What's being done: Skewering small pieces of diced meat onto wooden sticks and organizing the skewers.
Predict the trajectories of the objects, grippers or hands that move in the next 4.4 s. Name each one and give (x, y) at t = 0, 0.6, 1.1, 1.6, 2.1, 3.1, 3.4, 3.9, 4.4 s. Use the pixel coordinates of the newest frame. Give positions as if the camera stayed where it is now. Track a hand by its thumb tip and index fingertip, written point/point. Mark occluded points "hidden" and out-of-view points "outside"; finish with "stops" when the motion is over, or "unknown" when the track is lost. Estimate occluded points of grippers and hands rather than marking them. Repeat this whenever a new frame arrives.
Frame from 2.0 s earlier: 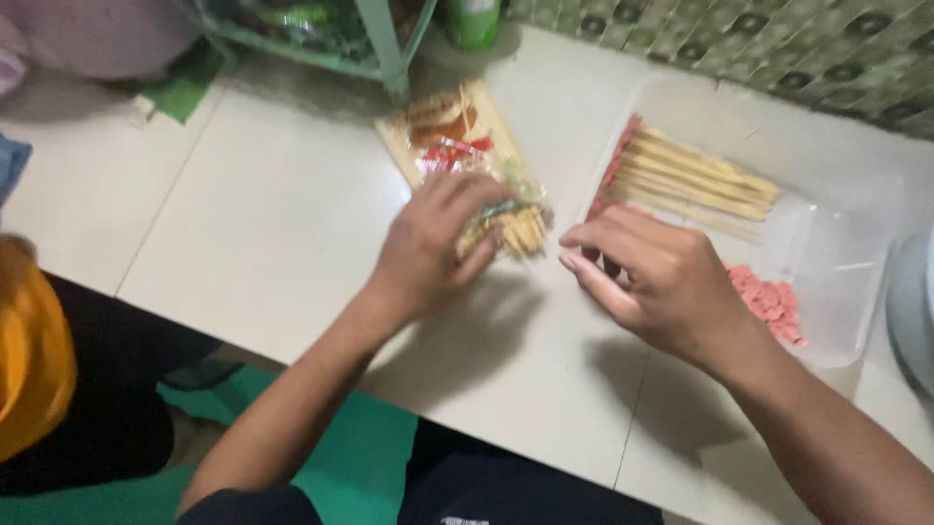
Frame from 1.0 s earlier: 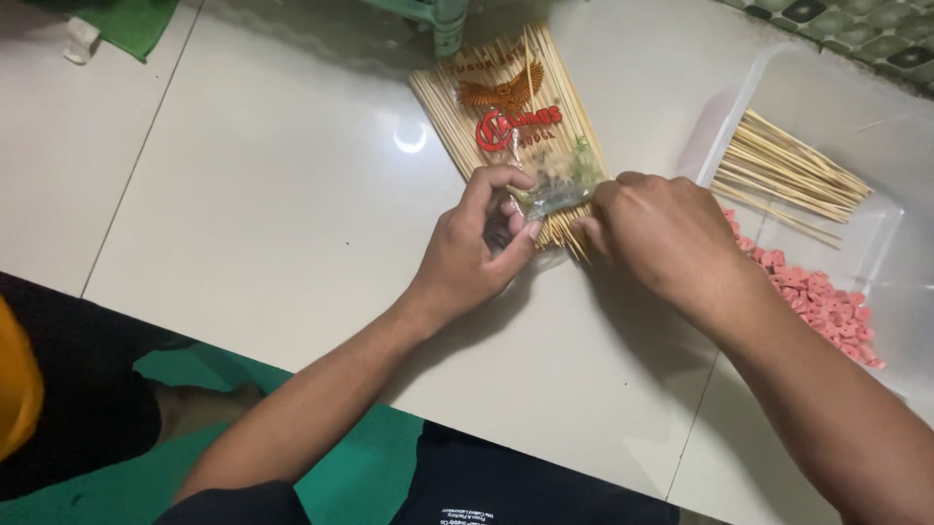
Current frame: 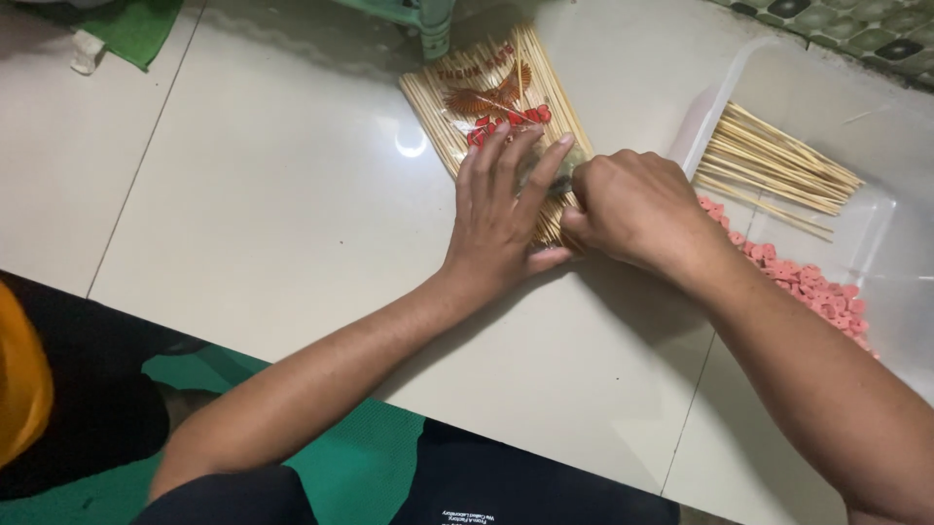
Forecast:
bunch of wooden skewers: hidden hidden hidden (577, 193) (658, 233) outside outside outside outside
left hand: (566, 256)/(567, 140) (578, 267)/(577, 134) (585, 248)/(583, 136) (587, 233)/(580, 135) (601, 239)/(580, 142) outside outside outside outside
right hand: (571, 211)/(591, 220) (567, 198)/(590, 213) (566, 191)/(592, 219) (590, 221)/(612, 245) (739, 297)/(733, 292) outside outside outside outside

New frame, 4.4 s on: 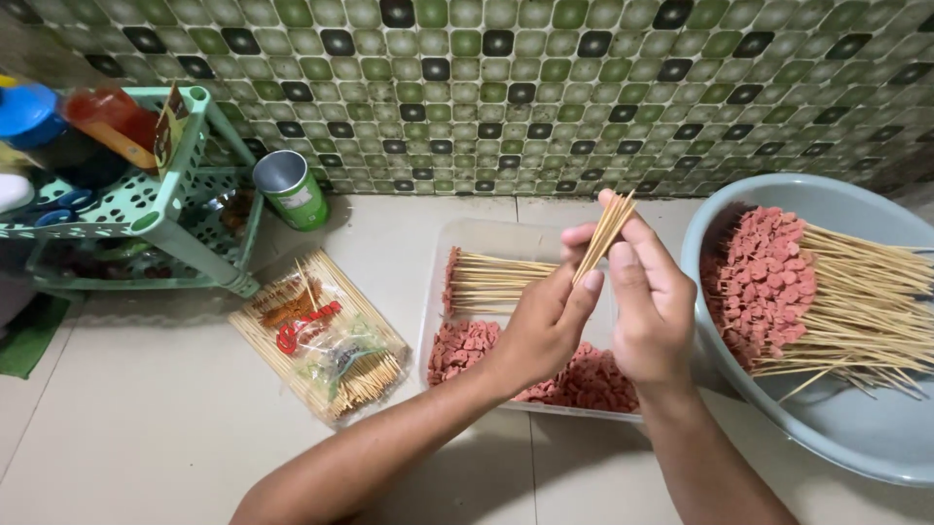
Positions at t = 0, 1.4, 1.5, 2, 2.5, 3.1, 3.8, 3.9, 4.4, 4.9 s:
bunch of wooden skewers: (588, 262) (578, 268) (574, 268) (572, 279) (593, 292) (564, 308) stops
left hand: (602, 267)/(589, 304) (589, 296)/(580, 340) (589, 301)/(581, 336) (582, 306)/(574, 345) (516, 321)/(539, 292) (532, 270)/(544, 241) (540, 286)/(543, 249) (540, 286)/(544, 250) (540, 285)/(536, 238) (540, 282)/(537, 235)
right hand: (624, 247)/(609, 197) (573, 268)/(550, 275) (570, 274)/(549, 277) (557, 281)/(542, 283) (583, 276)/(573, 285) (560, 300)/(550, 319) (564, 298)/(552, 323) (562, 297)/(551, 323) (562, 296)/(546, 315) (560, 296)/(541, 317)

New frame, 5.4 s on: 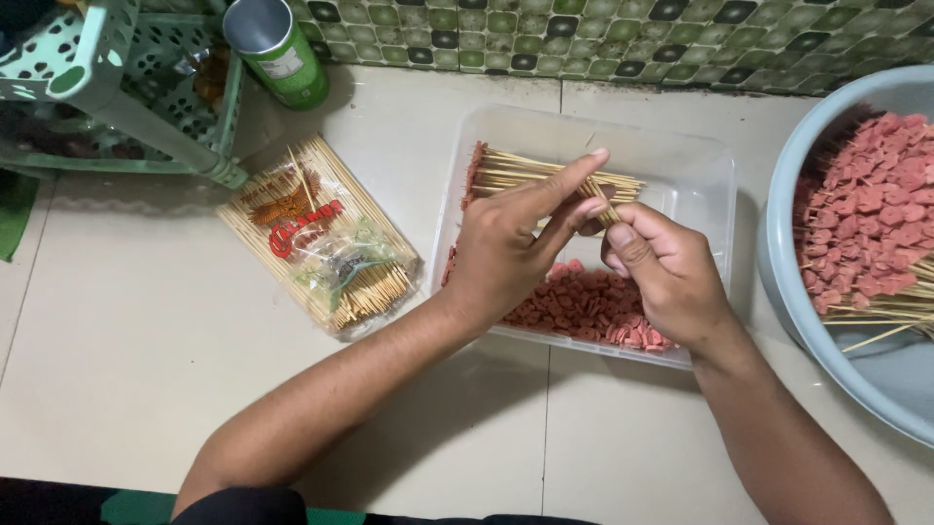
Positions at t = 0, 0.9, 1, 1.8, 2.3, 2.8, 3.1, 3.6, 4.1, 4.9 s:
bunch of wooden skewers: (617, 233) (620, 230) (607, 232) (610, 234) (595, 256) (590, 255) (606, 244) (611, 229) stops
small pink meat slice: hidden hidden hidden hidden hidden hidden (515, 258) (534, 171) (535, 178) (537, 181)
left hand: (597, 210)/(597, 155) (597, 208)/(586, 134) (593, 211)/(592, 185) (528, 190)/(552, 175) (458, 283)/(454, 295) (459, 280)/(457, 293) (501, 264)/(503, 257) (537, 185)/(536, 160) (539, 190)/(536, 168) (541, 196)/(533, 173)
right hand: (615, 226)/(591, 237) (615, 226)/(592, 232) (605, 232)/(583, 233) (599, 231)/(587, 233) (584, 257)/(574, 257) (582, 260)/(568, 246) (592, 246)/(577, 233) (601, 240)/(598, 213) (604, 237)/(598, 225) (598, 235)/(593, 227)

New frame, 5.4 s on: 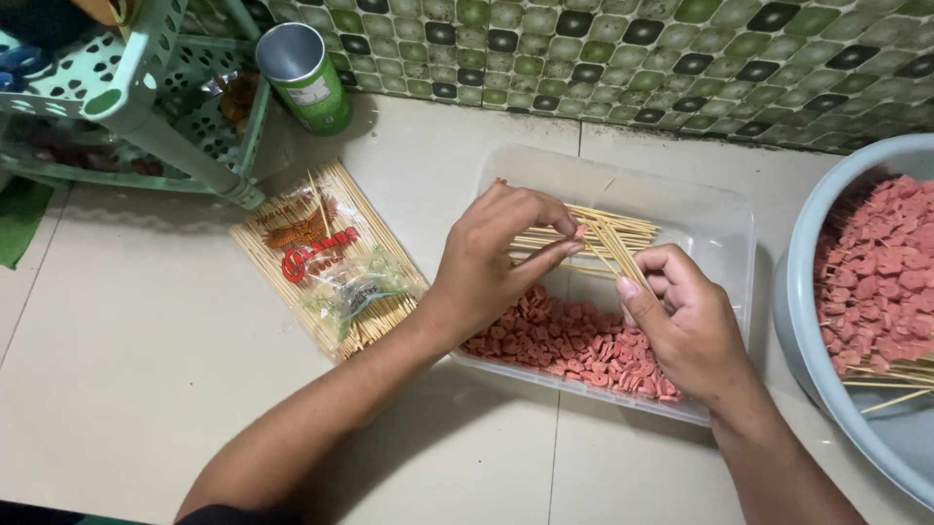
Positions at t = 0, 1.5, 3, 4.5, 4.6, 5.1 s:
bunch of wooden skewers: (632, 273) (591, 204) (609, 212) (602, 261) (597, 274) (606, 317)
left hand: (576, 243)/(574, 230) (565, 367)/(561, 354) (562, 365)/(554, 347) (551, 349)/(550, 336) (548, 337)/(550, 326) (519, 324)/(531, 330)
right hand: (626, 281)/(622, 273) (560, 204)/(550, 196) (573, 211)/(570, 203) (584, 262)/(567, 258) (595, 280)/(574, 284) (601, 328)/(596, 331)

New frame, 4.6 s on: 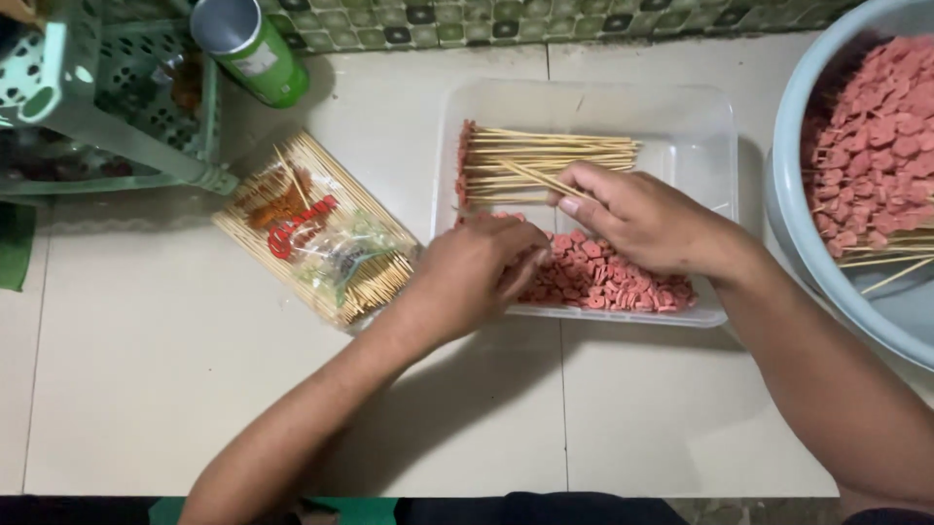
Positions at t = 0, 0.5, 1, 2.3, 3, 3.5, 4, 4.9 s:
bunch of wooden skewers: (578, 194) (595, 238) (598, 235) (604, 213) (628, 191) (630, 190) (630, 201) (626, 201)
small pink meat slice: hidden hidden hidden hidden (552, 183) (528, 158) (529, 158) (540, 170)
left hand: (537, 265)/(539, 255) (511, 260)/(524, 265) (503, 261)/(516, 271) (507, 274)/(525, 266) (557, 196)/(566, 170) (527, 162)/(540, 139) (526, 159)/(541, 135) (535, 176)/(545, 138)
right hand: (576, 201)/(557, 209) (591, 250)/(588, 254) (597, 248)/(596, 255) (598, 218)/(578, 223) (611, 193)/(595, 174) (614, 191)/(600, 174) (609, 200)/(602, 183) (609, 204)/(600, 188)

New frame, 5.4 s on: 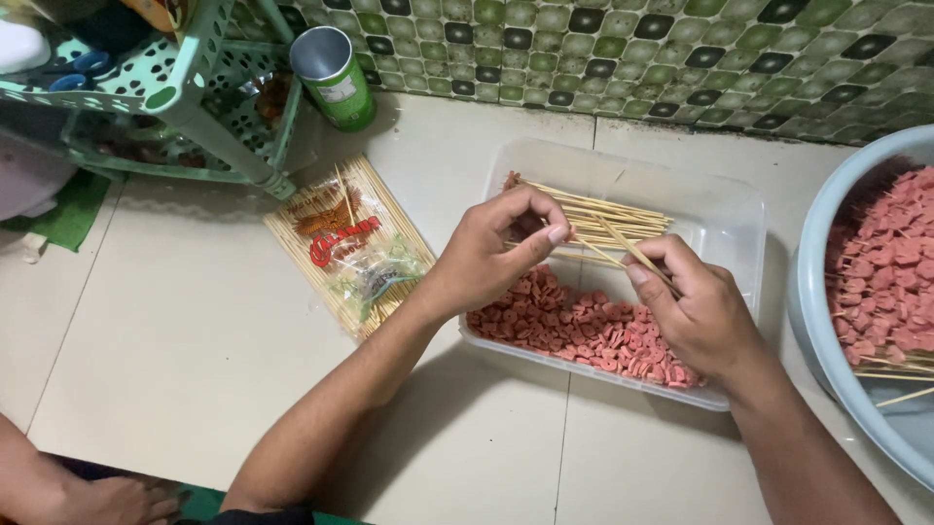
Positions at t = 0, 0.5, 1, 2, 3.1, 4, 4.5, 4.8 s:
bunch of wooden skewers: (651, 268) (647, 251) (602, 199) (592, 212) (610, 268) (625, 284) stops
small pink meat slice: (571, 235) (561, 216) hidden hidden hidden hidden hidden hidden
left hand: (560, 230)/(565, 224) (560, 314)/(548, 304) (549, 345)/(537, 336) (549, 343)/(533, 340) (550, 344)/(538, 339) (514, 284)/(535, 283) (516, 289)/(524, 287) (517, 286)/(529, 289)
right hand: (637, 269)/(627, 263) (633, 258)/(625, 256) (578, 203)/(576, 200) (567, 217)/(564, 216) (599, 280)/(594, 278) (620, 295)/(598, 273) (620, 294)/(606, 271) (620, 292)/(605, 269)

